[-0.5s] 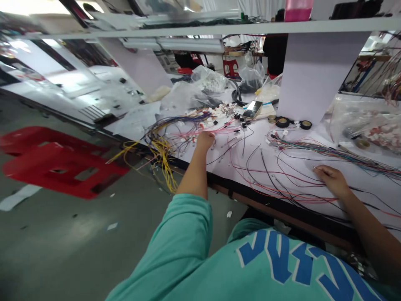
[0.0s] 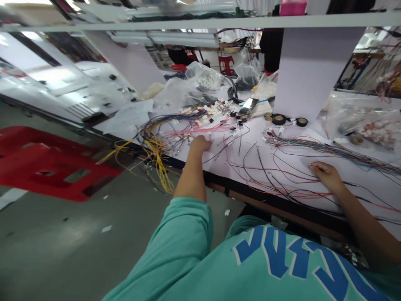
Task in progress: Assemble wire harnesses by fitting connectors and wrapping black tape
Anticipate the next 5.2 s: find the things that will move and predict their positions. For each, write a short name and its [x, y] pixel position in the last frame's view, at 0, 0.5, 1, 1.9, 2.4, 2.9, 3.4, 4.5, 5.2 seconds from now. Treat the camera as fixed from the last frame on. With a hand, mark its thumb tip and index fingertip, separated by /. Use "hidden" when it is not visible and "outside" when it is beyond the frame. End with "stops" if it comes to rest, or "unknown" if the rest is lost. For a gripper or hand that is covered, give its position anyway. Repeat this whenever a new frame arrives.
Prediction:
short red wire with white plug: hidden [275, 155] [297, 158] [297, 149] [299, 149] [296, 151] [298, 150] [299, 150] [304, 155]
left hand: [212, 143]/[209, 143] [278, 150]/[277, 150] [310, 160]/[305, 159] [308, 157]/[300, 159] [311, 157]/[300, 159] [308, 160]/[299, 161] [311, 161]/[301, 162] [279, 134]/[280, 132] [334, 142]/[335, 140]
right hand: [309, 166]/[308, 170] [310, 166]/[305, 168] [312, 165]/[310, 172] [313, 167]/[310, 171] [309, 167]/[306, 172] [310, 169]/[307, 173] [308, 169]/[306, 173] [311, 168]/[309, 172] [319, 174]/[310, 175]

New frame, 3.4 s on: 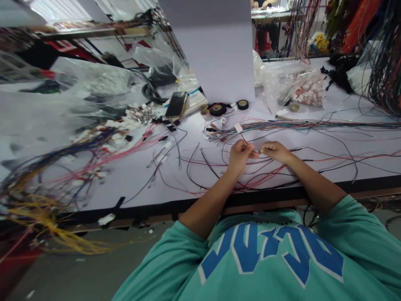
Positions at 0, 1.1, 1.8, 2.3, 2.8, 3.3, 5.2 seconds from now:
short red wire with white plug: [242, 136] [243, 136] [245, 140] [252, 133] [251, 135] [253, 133] [242, 139]
narrow white connector housing: [283, 113] [283, 113] [286, 111] [241, 92] [219, 112] hidden [270, 80]
left hand: [256, 142]/[249, 147] [217, 125]/[217, 122] [279, 113]/[280, 111] [235, 98]/[234, 98] [222, 113]/[217, 111] unknown

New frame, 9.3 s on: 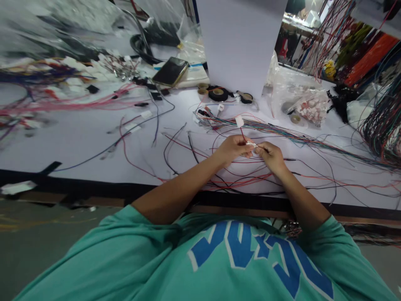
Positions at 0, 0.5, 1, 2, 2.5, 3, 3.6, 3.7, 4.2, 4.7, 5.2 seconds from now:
long red and black wire pair: [266, 150] [269, 149] [282, 161] [270, 189] [264, 185] [269, 187] [269, 197] [270, 193] [269, 180] [255, 167] [257, 167]
short red wire with white plug: [242, 132] [243, 130] [237, 122] [243, 137] [236, 149] [238, 150] [246, 161] [244, 156] [230, 142] [218, 132] [219, 131]
narrow white connector housing: [254, 147] [255, 145] [253, 141] [245, 161] [236, 170] [241, 172] [243, 182] [245, 178] [241, 163] [227, 151] [228, 151]
long orange wire: [258, 177] [258, 177] [258, 177] [289, 153] [272, 149] [275, 154] [273, 160] [273, 160] [270, 151] [270, 148] [271, 143]
left hand: [258, 147]/[254, 146] [258, 143]/[254, 139] [243, 128]/[244, 132] [250, 144]/[242, 147] [250, 150]/[249, 157] [254, 154]/[254, 146] [260, 167]/[262, 159] [258, 158]/[261, 152] [241, 128]/[244, 137] [229, 130]/[229, 129] [230, 130]/[227, 128]
right hand: [254, 148]/[253, 152] [256, 145]/[254, 150] [296, 134]/[292, 134] [287, 148]/[288, 145] [276, 149]/[278, 148] [275, 156]/[278, 152] [276, 153]/[279, 151] [275, 152]/[279, 150] [288, 145]/[284, 146] [302, 153]/[299, 152] [310, 152]/[308, 147]

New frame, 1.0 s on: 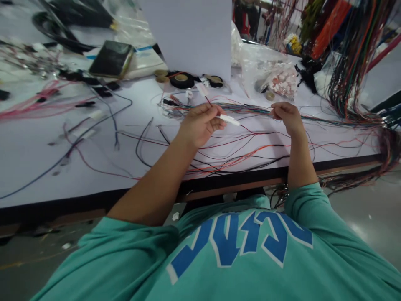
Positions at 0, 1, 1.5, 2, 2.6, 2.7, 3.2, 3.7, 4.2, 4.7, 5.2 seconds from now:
long red and black wire pair: [263, 134] [257, 161] [252, 160] [256, 161] [258, 170] [259, 167] [255, 155] [240, 148] [241, 147] [243, 149] [245, 152]
short red wire with white plug: [209, 102] [219, 117] [215, 132] [218, 133] [229, 143] [226, 138] [207, 126] [191, 118] [193, 117] [201, 120] [200, 119]
narrow white connector housing: [231, 120] [228, 141] [221, 153] [226, 154] [231, 162] [232, 159] [225, 145] [207, 137] [209, 137] [216, 140] [212, 139]
long orange wire: [254, 152] [268, 127] [251, 124] [256, 128] [256, 133] [256, 134] [252, 126] [249, 125] [249, 119] [260, 128] [260, 121]
left hand: [218, 109]/[218, 112] [228, 123]/[221, 127] [230, 130]/[231, 137] [235, 133]/[234, 127] [244, 145]/[245, 137] [241, 138]/[242, 131] [215, 109]/[221, 117] [203, 115]/[202, 113] [205, 115]/[201, 113] [218, 117]/[211, 112] [204, 98]/[210, 115]
right hand: [272, 108]/[269, 109] [267, 124]/[267, 121] [257, 126]/[258, 126] [256, 133]/[258, 129] [257, 130]/[260, 127] [256, 129]/[259, 127] [267, 122]/[264, 124] [282, 127]/[279, 128] [289, 125]/[286, 121] [217, 129]/[212, 119] [224, 122]/[221, 124]

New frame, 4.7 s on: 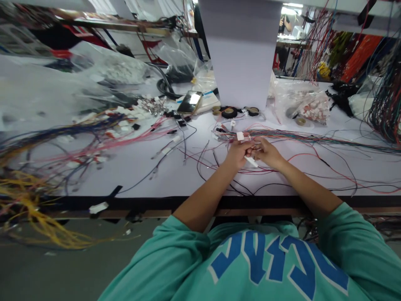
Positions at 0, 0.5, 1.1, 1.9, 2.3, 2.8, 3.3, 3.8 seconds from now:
long red and black wire pair: [276, 171] [277, 175] [280, 180] [288, 184] [298, 187] [306, 181] [289, 171] [291, 163]
short red wire with white plug: [242, 145] [242, 144] [246, 153] [252, 156] [259, 157] [259, 155] [251, 150] [250, 149]
narrow white connector housing: [252, 161] [250, 160] [254, 170] [261, 172] [270, 174] [271, 170] [260, 159] [259, 156]
long orange wire: [294, 155] [297, 150] [299, 150] [298, 150] [300, 149] [300, 147] [298, 150] [296, 152]
left hand: [256, 142]/[250, 138] [247, 128]/[250, 141] [249, 131]/[253, 141] [253, 135]/[249, 142] [258, 139]/[253, 146] [257, 142]/[251, 147] [248, 135]/[244, 139] [226, 147]/[221, 145]
right hand: [253, 151]/[249, 143] [261, 146]/[257, 148] [260, 148]/[261, 153] [257, 153]/[258, 158] [259, 152]/[260, 158] [260, 152]/[260, 158] [257, 162]/[255, 157] [259, 159]/[256, 158]

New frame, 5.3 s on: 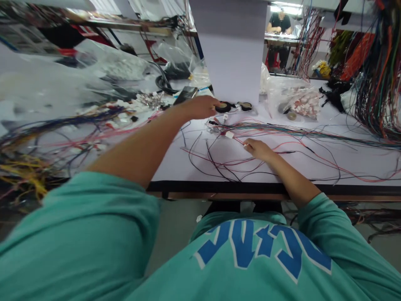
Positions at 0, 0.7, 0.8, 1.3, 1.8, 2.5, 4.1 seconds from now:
long red and black wire pair: [279, 153] [277, 150] [277, 151] [276, 161] [274, 170] [276, 173] [274, 173]
short red wire with white plug: [237, 140] [239, 125] [238, 125] [264, 130] [265, 135] [268, 138] [267, 138]
narrow white connector housing: [247, 145] [250, 137] [250, 137] [256, 145] hidden hidden hidden
long orange wire: [285, 143] [291, 143] [291, 143] [273, 152] [272, 158] [274, 162] [277, 162]
left hand: [215, 115]/[220, 111] [240, 124]/[240, 126] [244, 124]/[244, 128] [266, 133]/[266, 138] [265, 140]/[261, 142] [268, 143]/[267, 146] [267, 144]/[266, 145]
right hand: [244, 147]/[243, 147] [252, 143]/[256, 147] [252, 144]/[254, 147] [267, 123]/[263, 116] [267, 124]/[265, 126] [268, 125]/[268, 128] [246, 102]/[245, 99]

